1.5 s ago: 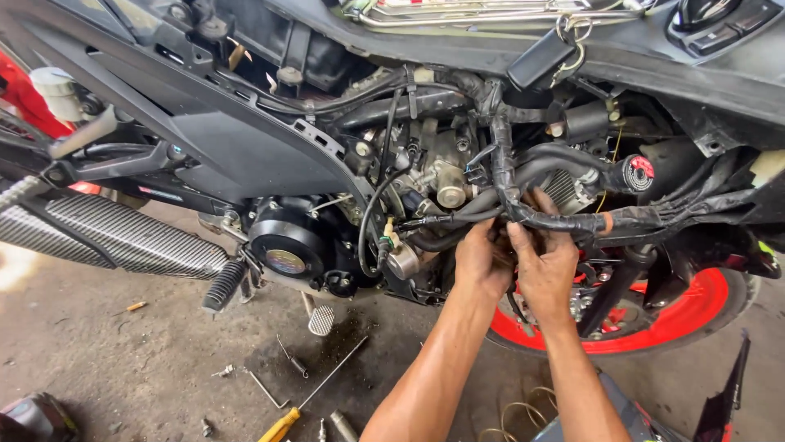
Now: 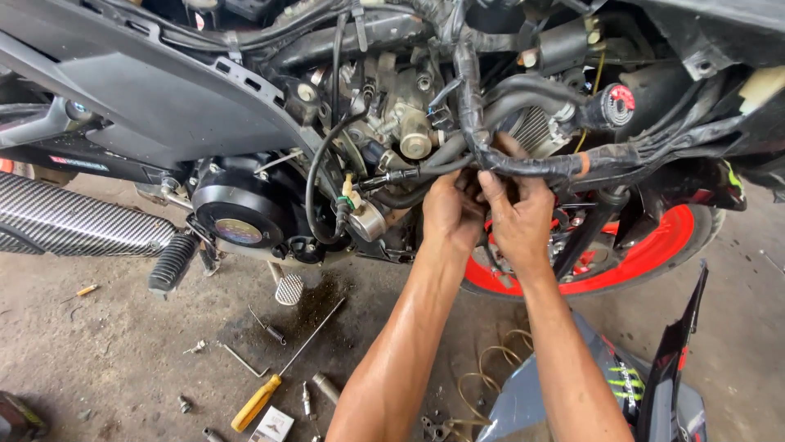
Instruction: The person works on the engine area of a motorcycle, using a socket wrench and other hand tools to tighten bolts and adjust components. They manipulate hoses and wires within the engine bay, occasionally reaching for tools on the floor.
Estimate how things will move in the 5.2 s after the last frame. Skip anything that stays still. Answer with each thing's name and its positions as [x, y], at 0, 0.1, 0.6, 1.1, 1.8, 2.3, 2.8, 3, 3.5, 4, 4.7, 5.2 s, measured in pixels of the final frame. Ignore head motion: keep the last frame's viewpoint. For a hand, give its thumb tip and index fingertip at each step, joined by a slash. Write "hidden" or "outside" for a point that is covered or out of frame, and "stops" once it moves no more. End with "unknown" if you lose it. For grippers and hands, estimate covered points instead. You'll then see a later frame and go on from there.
left hand: [471, 164]/[468, 166] [472, 169]/[470, 174] [469, 166]/[471, 170] [455, 171]/[473, 161] [471, 168]/[469, 175] [464, 168]/[463, 162] [465, 171]/[478, 164] [454, 174]/[464, 165] [469, 166]/[469, 166] [450, 179]/[465, 163] [481, 181]/[482, 175] outside
right hand: [483, 166]/[503, 133] [478, 167]/[497, 149] [472, 180]/[515, 134] [475, 166]/[493, 165] [487, 182]/[497, 167] [469, 163]/[492, 152] [473, 177]/[491, 164] [470, 174]/[487, 175] [479, 182]/[501, 149] [466, 176]/[485, 182] [503, 180]/[507, 201] [475, 211]/[479, 202]

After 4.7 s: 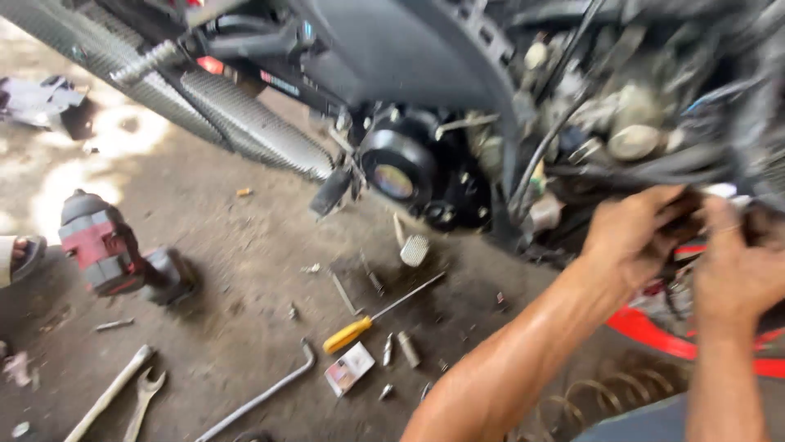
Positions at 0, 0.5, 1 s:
left hand: [682, 191]/[683, 184] [306, 357]/[302, 352] unknown
right hand: [713, 197]/[706, 223] [640, 223]/[650, 215] [715, 189]/[730, 173]

